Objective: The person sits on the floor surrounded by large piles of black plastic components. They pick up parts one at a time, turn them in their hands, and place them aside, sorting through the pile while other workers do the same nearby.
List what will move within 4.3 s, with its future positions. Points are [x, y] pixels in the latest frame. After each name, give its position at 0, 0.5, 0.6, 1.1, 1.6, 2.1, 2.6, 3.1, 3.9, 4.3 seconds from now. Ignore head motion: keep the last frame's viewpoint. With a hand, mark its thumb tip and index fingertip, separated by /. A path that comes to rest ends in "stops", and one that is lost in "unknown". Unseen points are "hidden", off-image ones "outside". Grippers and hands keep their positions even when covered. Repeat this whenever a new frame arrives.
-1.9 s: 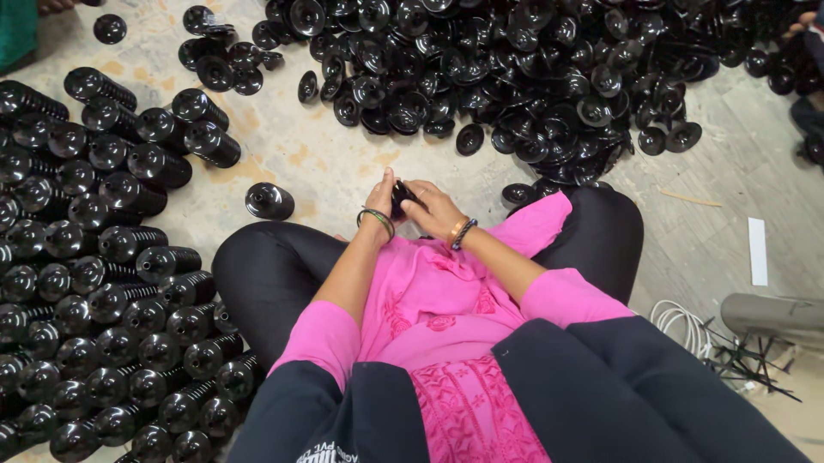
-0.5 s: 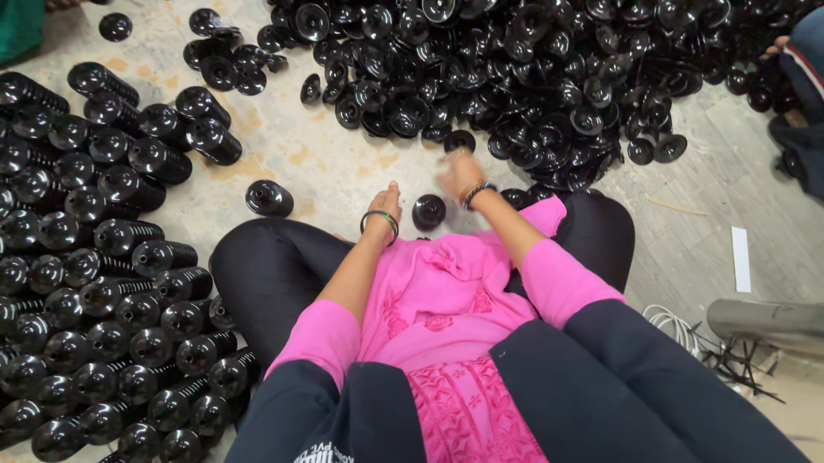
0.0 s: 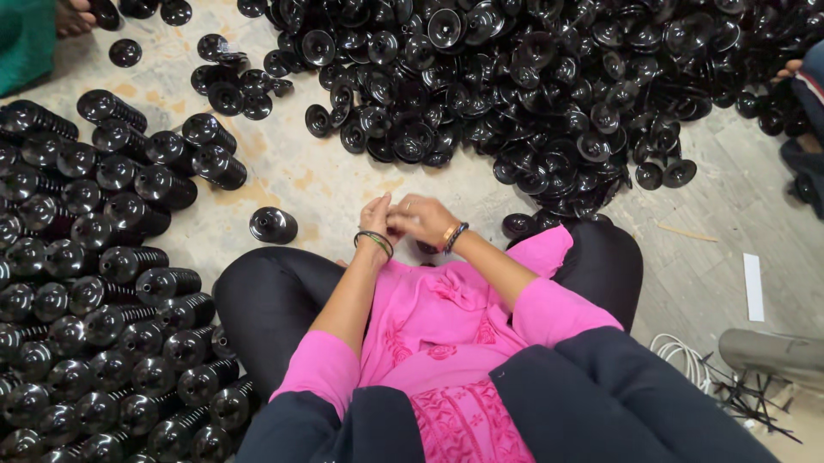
black plastic disc: [441, 189] [414, 205] [406, 223] [415, 240] [428, 239] hidden hidden hidden hidden hidden
left hand: [388, 187]/[387, 193] [383, 186]/[400, 191] [388, 190]/[413, 191] [397, 201]/[414, 196] [418, 216]/[426, 230] [409, 210]/[413, 235] [416, 216]/[415, 229] [394, 198]/[409, 198] [375, 193]/[383, 203] [418, 225]/[423, 234]
right hand: [401, 196]/[400, 190] [425, 199]/[426, 176] [418, 215]/[413, 202] [425, 233]/[421, 224] [436, 243]/[426, 232] [563, 172]/[601, 160] [488, 182]/[513, 152] [453, 219]/[452, 194] [452, 217]/[448, 208] [439, 242]/[433, 231]

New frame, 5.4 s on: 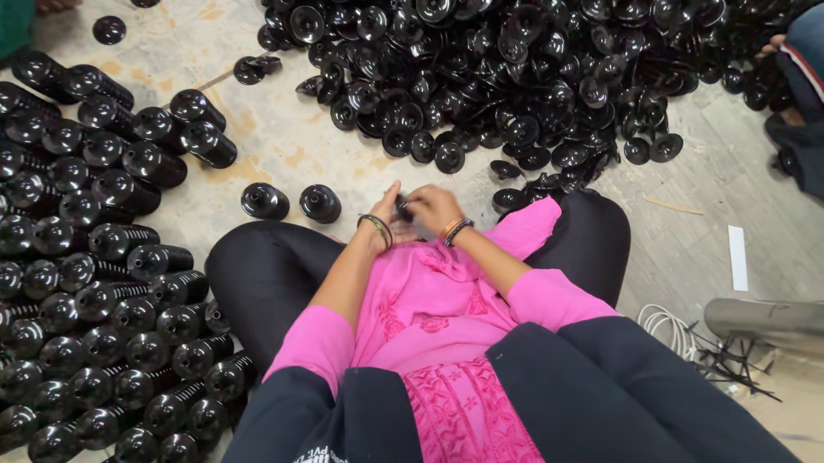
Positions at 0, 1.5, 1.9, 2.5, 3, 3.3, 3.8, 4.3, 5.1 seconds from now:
black plastic disc: [449, 157] [449, 157] [449, 157] [448, 154] [390, 210] [392, 206] [397, 205] [413, 207] hidden
left hand: [399, 179]/[408, 197] [378, 173]/[409, 183] [380, 171]/[410, 178] [382, 173]/[400, 190] [391, 176]/[398, 185] [388, 171]/[407, 180] [381, 170]/[409, 173] [375, 170]/[400, 186] [380, 172]/[395, 185]
right hand: [414, 197]/[413, 190] [404, 210]/[402, 200] [401, 208]/[399, 201] [436, 170]/[430, 159] [461, 159]/[465, 147] [441, 173]/[446, 154] [404, 202]/[403, 190] [419, 209]/[411, 201] [574, 152]/[589, 157]

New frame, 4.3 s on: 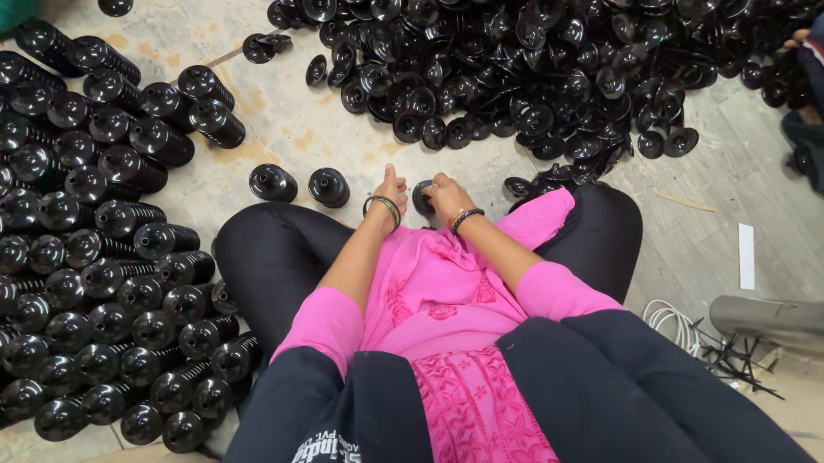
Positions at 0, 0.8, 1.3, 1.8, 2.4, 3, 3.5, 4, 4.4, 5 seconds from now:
left hand: [386, 155]/[410, 173] [391, 157]/[405, 171] [404, 169]/[411, 193] [399, 167]/[417, 180] [355, 157]/[389, 168] [413, 157]/[417, 149] [386, 159]/[408, 181] [386, 156]/[398, 175] [396, 162]/[400, 170] [389, 154]/[393, 157]
right hand: [430, 196]/[421, 188] [590, 143]/[604, 149] [486, 141]/[505, 119] [412, 209]/[408, 174] [405, 158]/[414, 152] [425, 184]/[421, 183] [425, 194]/[414, 189] [437, 163]/[447, 147] [428, 183]/[427, 172] [438, 175]/[448, 184]

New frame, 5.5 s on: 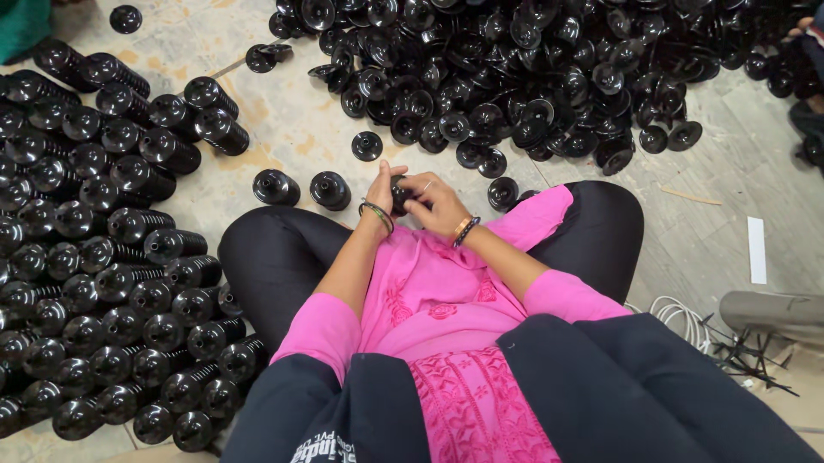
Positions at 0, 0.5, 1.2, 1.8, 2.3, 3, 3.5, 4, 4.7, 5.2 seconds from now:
stack of black plastic discs: [419, 198] [419, 198] [419, 198] [417, 194] [420, 184] [420, 184] [420, 184] [420, 184] [414, 186] [356, 180]
black plastic disc: hidden hidden hidden hidden [455, 200] [404, 203] [403, 199] [404, 203] [412, 181] hidden
left hand: [379, 160]/[406, 165] [378, 154]/[403, 150] [395, 168]/[417, 187] [399, 164]/[415, 180] [389, 157]/[394, 163] [383, 163]/[399, 166] [381, 169]/[409, 173] [386, 171]/[415, 171] [378, 166]/[398, 180] [405, 198]/[408, 202]
right hand: [411, 204]/[409, 186] [419, 187]/[417, 176] [419, 198]/[415, 194] [427, 188]/[420, 182] [451, 195]/[455, 185] [487, 179]/[488, 177] [419, 202]/[411, 187] [417, 202]/[413, 193] [417, 186]/[409, 176] [341, 193]/[355, 160]

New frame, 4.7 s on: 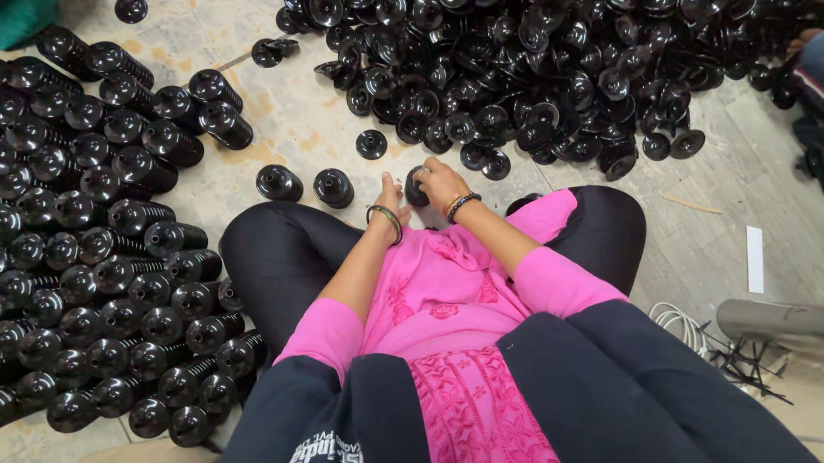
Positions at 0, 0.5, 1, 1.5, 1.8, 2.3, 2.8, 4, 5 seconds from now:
stack of black plastic discs: [333, 188] [327, 188] [247, 206] stops
stack of black plastic discs: [418, 186] [360, 179] [285, 188] stops
stack of black plastic discs: hidden hidden hidden hidden [416, 204] [396, 195] [407, 204] [431, 197] [431, 197]
left hand: [383, 165]/[402, 179] [408, 198]/[412, 202] [419, 196]/[420, 195] [424, 190]/[422, 193] [415, 178]/[422, 177] [381, 163]/[395, 171] [387, 165]/[414, 170] [392, 165]/[410, 177] [384, 163]/[415, 172]
right hand: [421, 186]/[414, 176] [346, 191]/[360, 159] [365, 151]/[356, 128] [451, 183]/[428, 159] [420, 181]/[415, 161] [427, 165]/[435, 152] [421, 208]/[411, 192] [474, 175]/[477, 170] [419, 208]/[426, 201]

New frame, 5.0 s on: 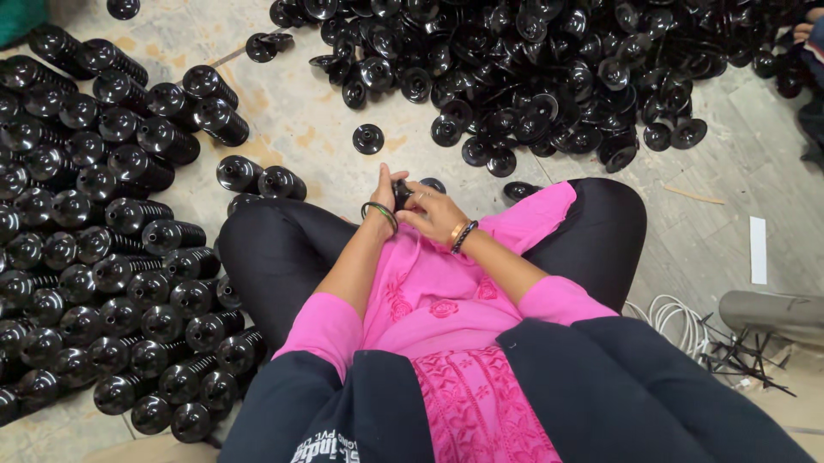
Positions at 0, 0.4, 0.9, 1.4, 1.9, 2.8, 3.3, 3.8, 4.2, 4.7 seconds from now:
left hand: [381, 157]/[412, 166] [402, 163]/[426, 169] [392, 161]/[423, 167] [373, 158]/[393, 169] [395, 162]/[413, 178] [413, 169]/[428, 176] [377, 154]/[410, 161] [389, 157]/[419, 158] [367, 151]/[391, 158] [400, 162]/[417, 181]
right hand: [417, 203]/[424, 196] [421, 195]/[417, 187] [419, 204]/[415, 189] [436, 179]/[433, 171] [429, 191]/[428, 179] [447, 186]/[442, 170] [476, 167]/[476, 159] [414, 187]/[411, 183] [432, 176]/[429, 170] [426, 191]/[420, 183]

